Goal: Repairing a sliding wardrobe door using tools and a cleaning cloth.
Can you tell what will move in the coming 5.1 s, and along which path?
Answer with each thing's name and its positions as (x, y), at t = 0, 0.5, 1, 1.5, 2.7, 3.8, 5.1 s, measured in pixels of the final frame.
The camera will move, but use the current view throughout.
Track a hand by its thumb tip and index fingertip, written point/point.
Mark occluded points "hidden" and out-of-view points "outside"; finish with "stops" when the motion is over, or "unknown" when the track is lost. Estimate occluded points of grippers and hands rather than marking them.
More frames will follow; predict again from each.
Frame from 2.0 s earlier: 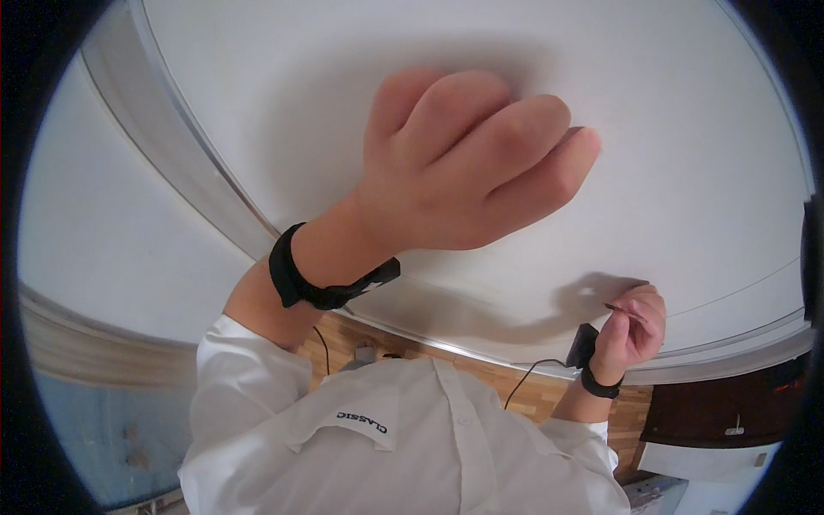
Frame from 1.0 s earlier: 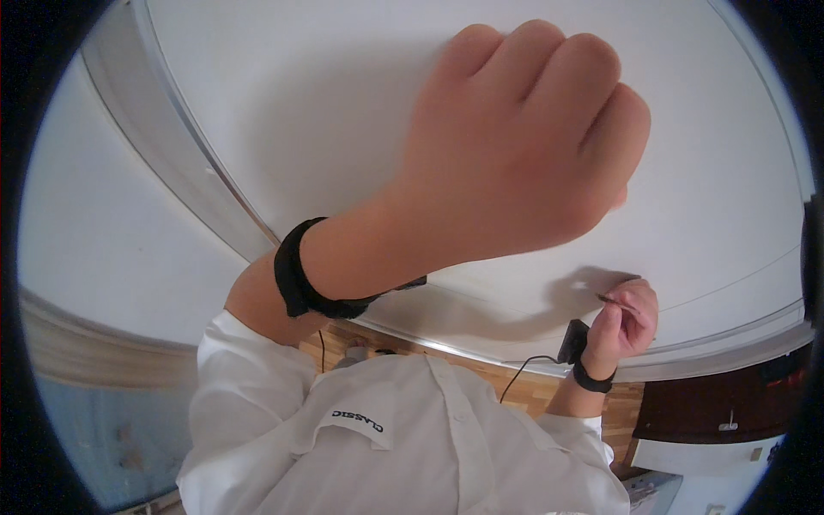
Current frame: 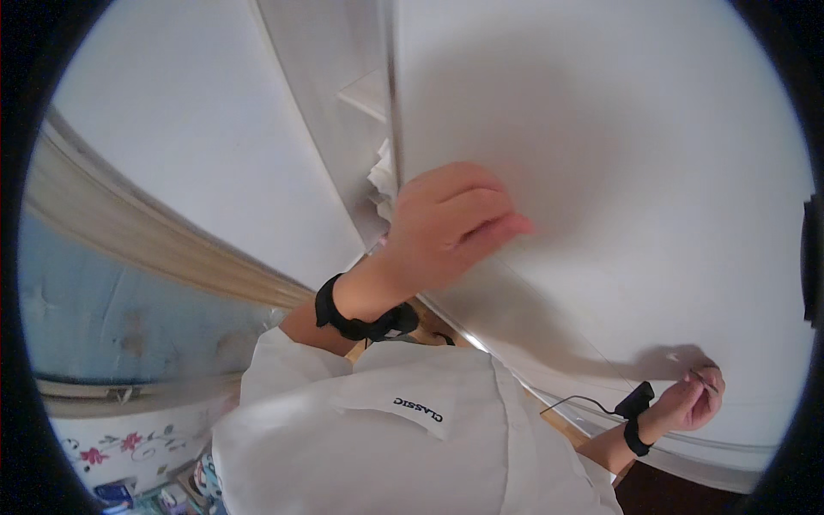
crumpled white tissue: hidden (271, 203) (267, 167) (282, 167) (414, 226) (768, 163) (530, 190)
thin metal blade: (703, 381) (727, 383) (750, 394) (750, 404) (732, 387) (684, 368) (717, 298)
left hand: (515, 227)/(508, 217) (268, 183)/(271, 184) (272, 145)/(274, 144) (296, 154)/(295, 147) (375, 226)/(385, 200) (685, 92)/(754, 97) (521, 171)/(532, 174)
right hand: (698, 385)/(705, 385) (725, 387)/(725, 383) (748, 401)/(740, 402) (748, 416)/(741, 414) (721, 383)/(724, 389) (673, 360)/(684, 359) (711, 302)/(728, 289)

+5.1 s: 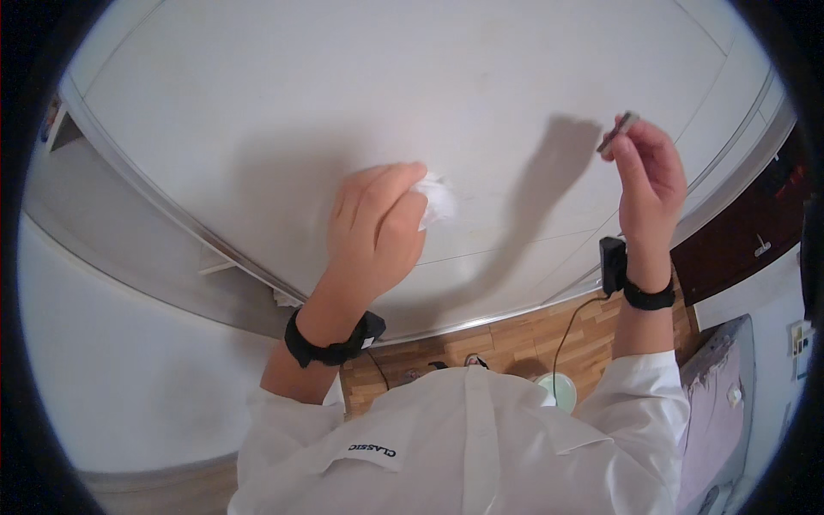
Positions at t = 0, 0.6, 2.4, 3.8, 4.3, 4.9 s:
crumpled white tissue: (435, 201) (396, 238) (401, 246) stops
thin metal blade: (617, 133) (589, 77) (597, 79) (595, 70) (570, 73) (567, 75)
left hand: (414, 194)/(428, 189) (384, 243)/(397, 249) (391, 252)/(403, 258) (391, 261)/(402, 266) (393, 265)/(402, 269) (390, 256)/(398, 263)
right hand: (616, 139)/(618, 119) (596, 94)/(597, 78) (602, 101)/(608, 68) (599, 97)/(606, 76) (579, 102)/(587, 82) (572, 103)/(587, 95)

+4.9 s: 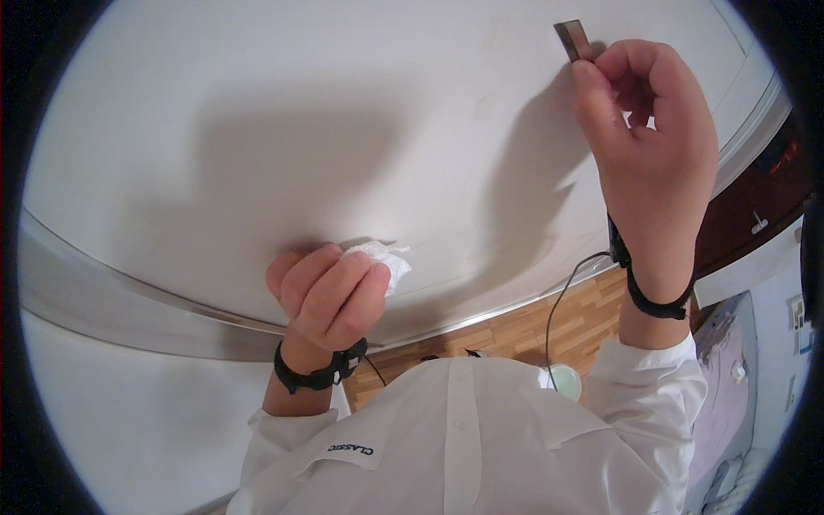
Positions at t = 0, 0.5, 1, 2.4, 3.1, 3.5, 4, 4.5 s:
thin metal blade: (574, 42) (605, 38) (603, 44) (598, 49) (594, 44) (602, 71) (593, 71) (591, 61)
right hand: (582, 76)/(600, 67) (609, 69)/(616, 35) (614, 81)/(613, 40) (625, 81)/(611, 42) (624, 82)/(609, 43) (620, 102)/(612, 64) (604, 100)/(600, 62) (599, 89)/(600, 52)

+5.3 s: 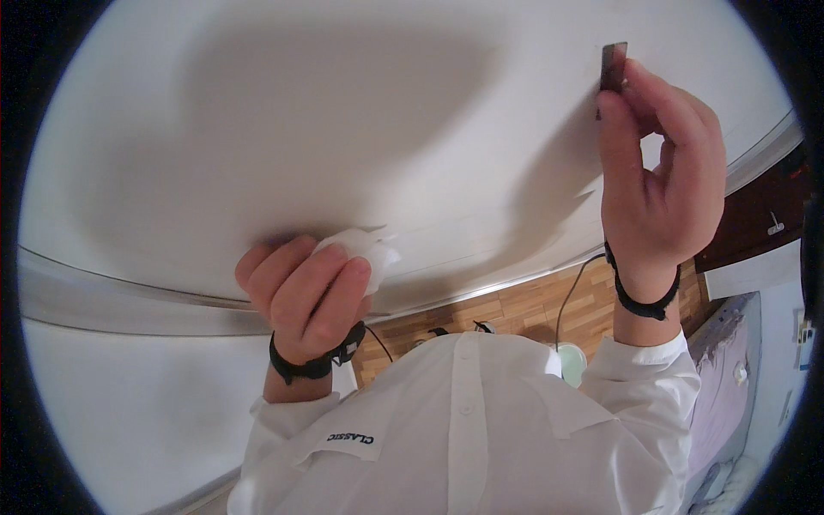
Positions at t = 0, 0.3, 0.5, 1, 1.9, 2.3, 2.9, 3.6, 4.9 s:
crumpled white tissue: (366, 252) (366, 250) (367, 247) (366, 244) (392, 239) (440, 170) outside (422, 58) hidden
thin metal blade: (612, 71) (631, 40) (618, 41) (616, 78) (656, 170) (638, 152) (657, 146) (655, 123) (570, 111)
left hand: (353, 261)/(366, 272) (349, 257)/(366, 266) (343, 256)/(367, 265) (376, 274)/(362, 260) (376, 248)/(381, 245) (419, 147)/(434, 134) outside (466, 65)/outside (447, 210)/(463, 200)
right hand: (615, 100)/(629, 66) (624, 75)/(645, 55) (604, 58)/(618, 49) (612, 102)/(631, 88) (638, 164)/(668, 161) (624, 148)/(651, 149) (635, 151)/(655, 143) (634, 130)/(652, 123) (566, 120)/(611, 94)

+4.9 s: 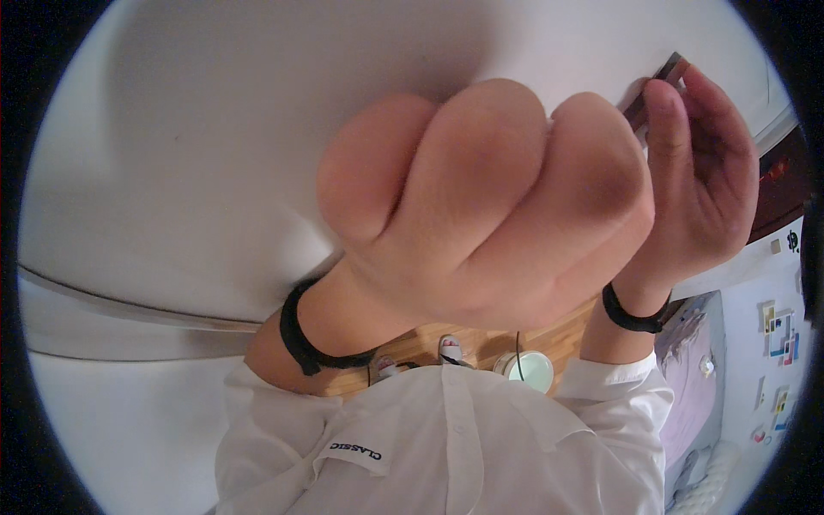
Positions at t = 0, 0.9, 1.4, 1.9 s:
thin metal blade: (662, 81) (682, 106) (658, 103) (699, 90)
left hand: (581, 142)/(621, 125) (627, 145)/(663, 149) (612, 154)/(644, 143) (677, 154)/(712, 143)
right hand: (662, 86)/(690, 76) (676, 111)/(689, 111) (653, 113)/(660, 120) (692, 105)/(723, 107)

